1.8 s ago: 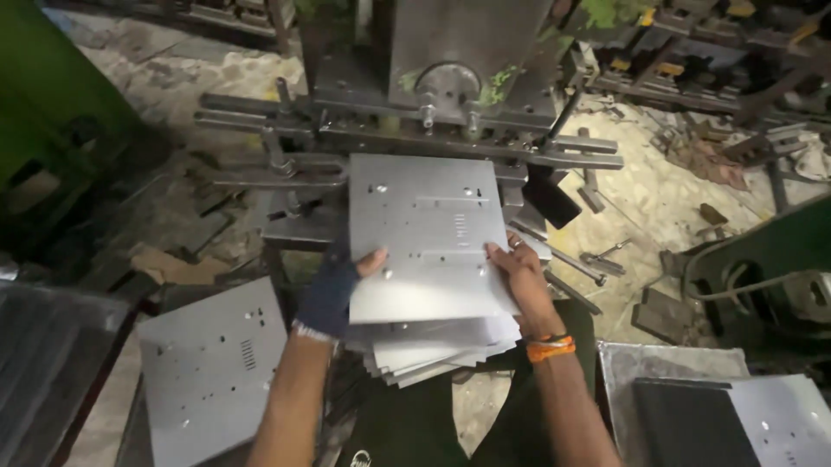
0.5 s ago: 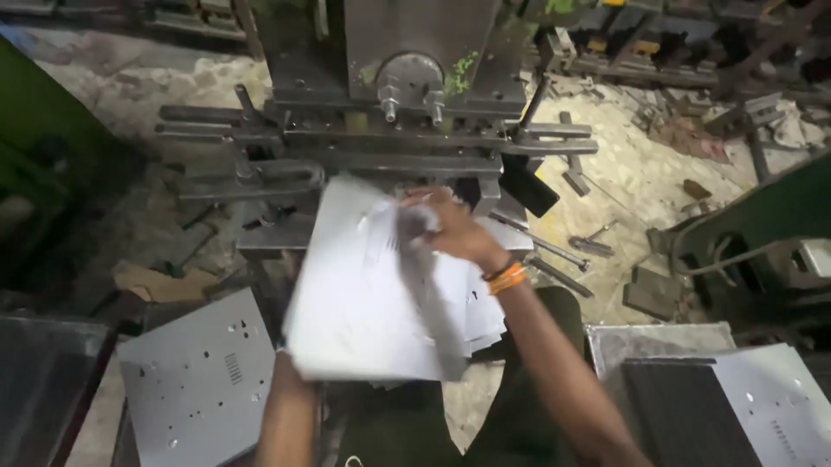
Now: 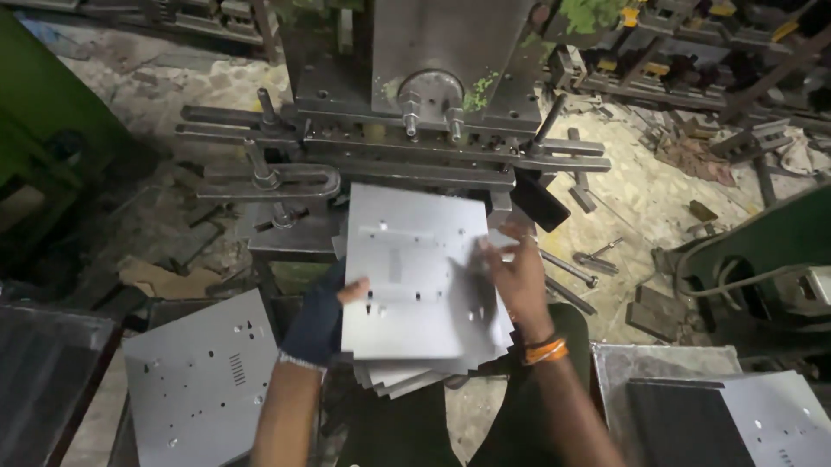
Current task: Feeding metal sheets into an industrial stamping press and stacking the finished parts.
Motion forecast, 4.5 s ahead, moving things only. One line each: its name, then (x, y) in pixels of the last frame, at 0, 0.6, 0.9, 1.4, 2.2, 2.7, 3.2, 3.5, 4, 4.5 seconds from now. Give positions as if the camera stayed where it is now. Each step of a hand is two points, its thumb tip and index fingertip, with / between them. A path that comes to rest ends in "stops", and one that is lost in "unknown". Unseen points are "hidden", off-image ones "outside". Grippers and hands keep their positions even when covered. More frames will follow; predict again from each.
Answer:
perforated metal sheet: (418, 274) (424, 232) (421, 234) (413, 266) stops
perforated metal sheet: (205, 381) (205, 381) (205, 381) (205, 381) (204, 385) (211, 372) (206, 379) (212, 360) (419, 250) (415, 240)
left hand: (368, 285)/(376, 263) (376, 221)/(370, 221) (371, 219)/(367, 213) (319, 250)/(312, 237) (149, 411)/(145, 430) (158, 403)/(135, 431) (140, 408)/(133, 422) (167, 391)/(167, 377) (370, 259)/(346, 248) (361, 229)/(358, 237)
right hand: (480, 248)/(509, 231) (493, 222)/(491, 211) (488, 222)/(486, 214) (471, 239)/(479, 214) (260, 391)/(263, 356) (283, 383)/(288, 346) (234, 407)/(251, 370) (269, 392)/(281, 349) (471, 249)/(486, 265) (465, 224)/(468, 233)

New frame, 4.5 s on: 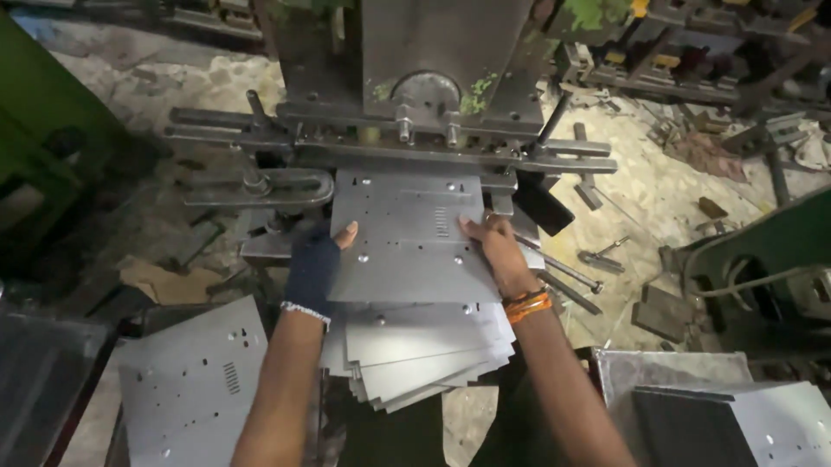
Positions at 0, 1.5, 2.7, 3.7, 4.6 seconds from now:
perforated metal sheet: (412, 236) (412, 269) (409, 233) (378, 328) (378, 328)
perforated metal sheet: (197, 388) (197, 388) (197, 388) (202, 384) (419, 232)
left hand: (355, 226)/(352, 234) (369, 283)/(375, 262) (361, 219)/(355, 232) (152, 422)/(149, 403) (374, 237)/(339, 224)
right hand: (463, 220)/(465, 230) (461, 250)/(490, 217) (468, 216)/(463, 212) (235, 407)/(253, 374) (482, 221)/(493, 237)

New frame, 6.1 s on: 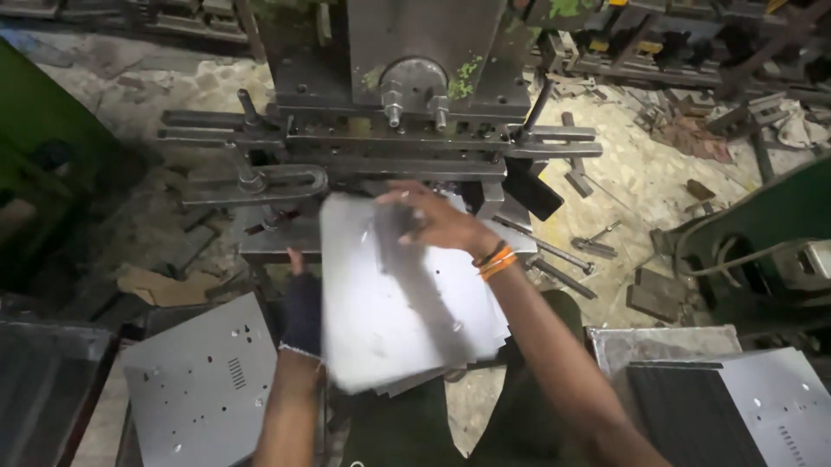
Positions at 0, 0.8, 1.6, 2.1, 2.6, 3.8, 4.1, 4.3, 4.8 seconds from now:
perforated metal sheet: (396, 288) (406, 219) (401, 220) (391, 293) stops
perforated metal sheet: (203, 383) (203, 383) (203, 383) (203, 383) (213, 383) (405, 222) (400, 218) stops
left hand: (297, 245)/(343, 239) (356, 209)/(353, 222) (353, 208)/(345, 223) (229, 299)/(230, 279) (174, 424)/(161, 388) (363, 209)/(345, 199) (356, 207)/(338, 207) (353, 206)/(333, 209) (332, 200)/(346, 209)
right hand: (399, 241)/(387, 192) (463, 201)/(465, 196) (453, 198)/(453, 198) (335, 279)/(331, 254) (233, 401)/(240, 379) (461, 207)/(466, 221) (453, 202)/(451, 200) (452, 202)/(451, 203) (436, 211)/(466, 193)

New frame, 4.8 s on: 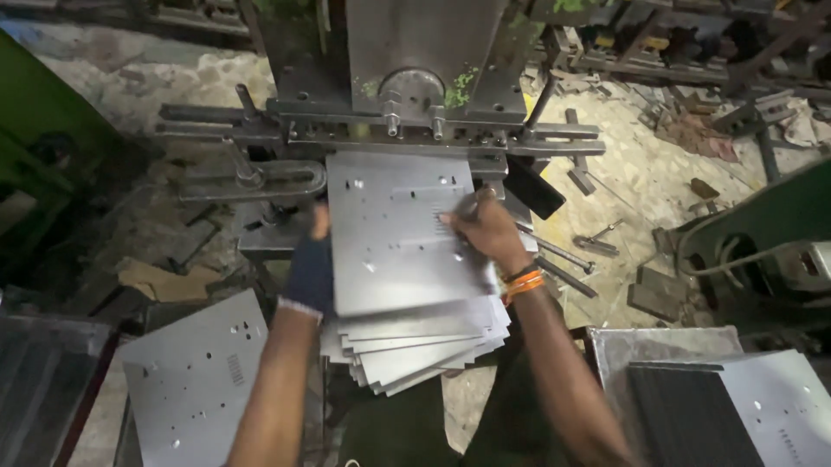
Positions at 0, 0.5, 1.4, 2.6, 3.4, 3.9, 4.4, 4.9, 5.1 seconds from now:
perforated metal sheet: (405, 231) (423, 281) (405, 227) (410, 330) stops
perforated metal sheet: (199, 380) (199, 380) (199, 380) (195, 390) (208, 349) (404, 234) (403, 233) (403, 228) (399, 251)
left hand: (338, 207)/(353, 215) (359, 276)/(373, 272) (351, 220)/(351, 228) (168, 391)/(124, 414) (160, 367)/(171, 363) (359, 235)/(348, 228) (355, 217)/(348, 218) (351, 213)/(341, 209) (292, 222)/(347, 221)
right hand: (443, 220)/(474, 202) (400, 276)/(390, 230) (461, 216)/(457, 209) (251, 378)/(258, 353) (285, 361)/(277, 334) (470, 230)/(486, 246) (461, 216)/(462, 213) (448, 213)/(467, 204) (440, 235)/(453, 229)

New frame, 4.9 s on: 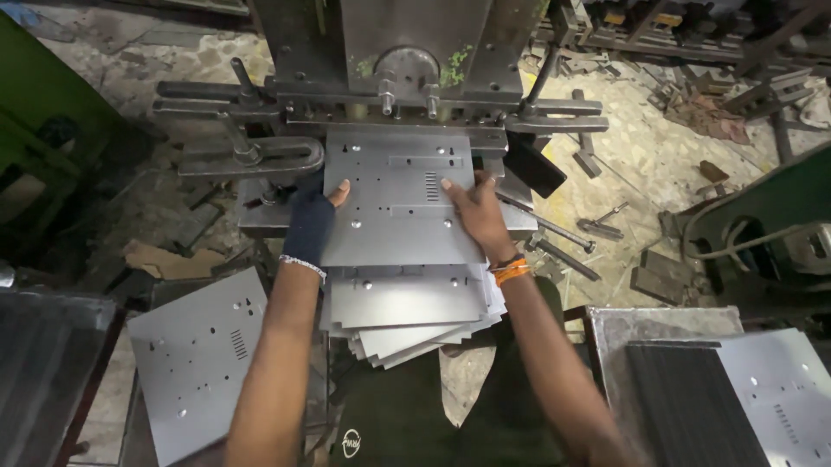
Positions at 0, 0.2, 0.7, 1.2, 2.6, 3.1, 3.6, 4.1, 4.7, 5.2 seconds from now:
perforated metal sheet: (401, 197) (397, 220) (409, 235) (409, 206) (411, 227) stops
left hand: (349, 184)/(338, 180) (288, 193)/(344, 193) (375, 246)/(367, 228) (354, 189)/(341, 190) (206, 285)/(204, 278) (176, 369)/(172, 391) (185, 397)/(168, 359) (175, 355)/(173, 390) (182, 391)/(171, 354) (161, 368)/(170, 385)
right hand: (447, 182)/(467, 173) (439, 205)/(453, 199) (382, 246)/(371, 190) (465, 190)/(473, 207) (270, 311)/(272, 293) (245, 371)/(253, 352) (228, 373)/(267, 333) (243, 362)/(261, 332) (230, 375)/(247, 352) (260, 355)/(255, 348)

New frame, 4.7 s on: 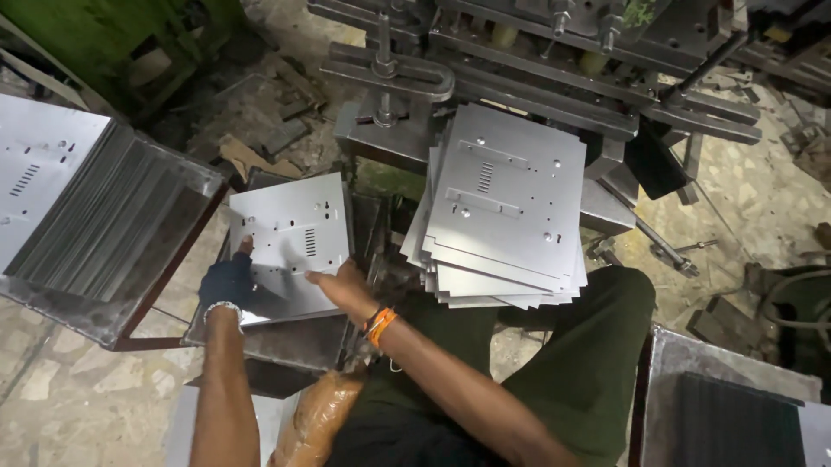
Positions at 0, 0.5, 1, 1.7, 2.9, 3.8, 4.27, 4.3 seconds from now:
perforated metal sheet: (290, 248) (286, 246) (269, 233) (292, 246) (266, 248) (258, 237) (428, 204) (450, 203)
perforated metal sheet: hidden hidden (346, 223) hidden (297, 245) stops
left hand: (250, 276)/(249, 240) (239, 249)/(239, 267) (209, 233)/(200, 253) (275, 251)/(226, 243) (201, 231)/(153, 224) (142, 234)/(160, 263) (345, 227)/(345, 216) (373, 232)/(368, 213)
right hand: (307, 272)/(322, 259) (330, 266)/(326, 259) (338, 265)/(339, 260) (317, 267)/(327, 249) (362, 269)/(384, 228) (302, 278)/(334, 226) (477, 225)/(484, 196) (499, 223)/(502, 199)

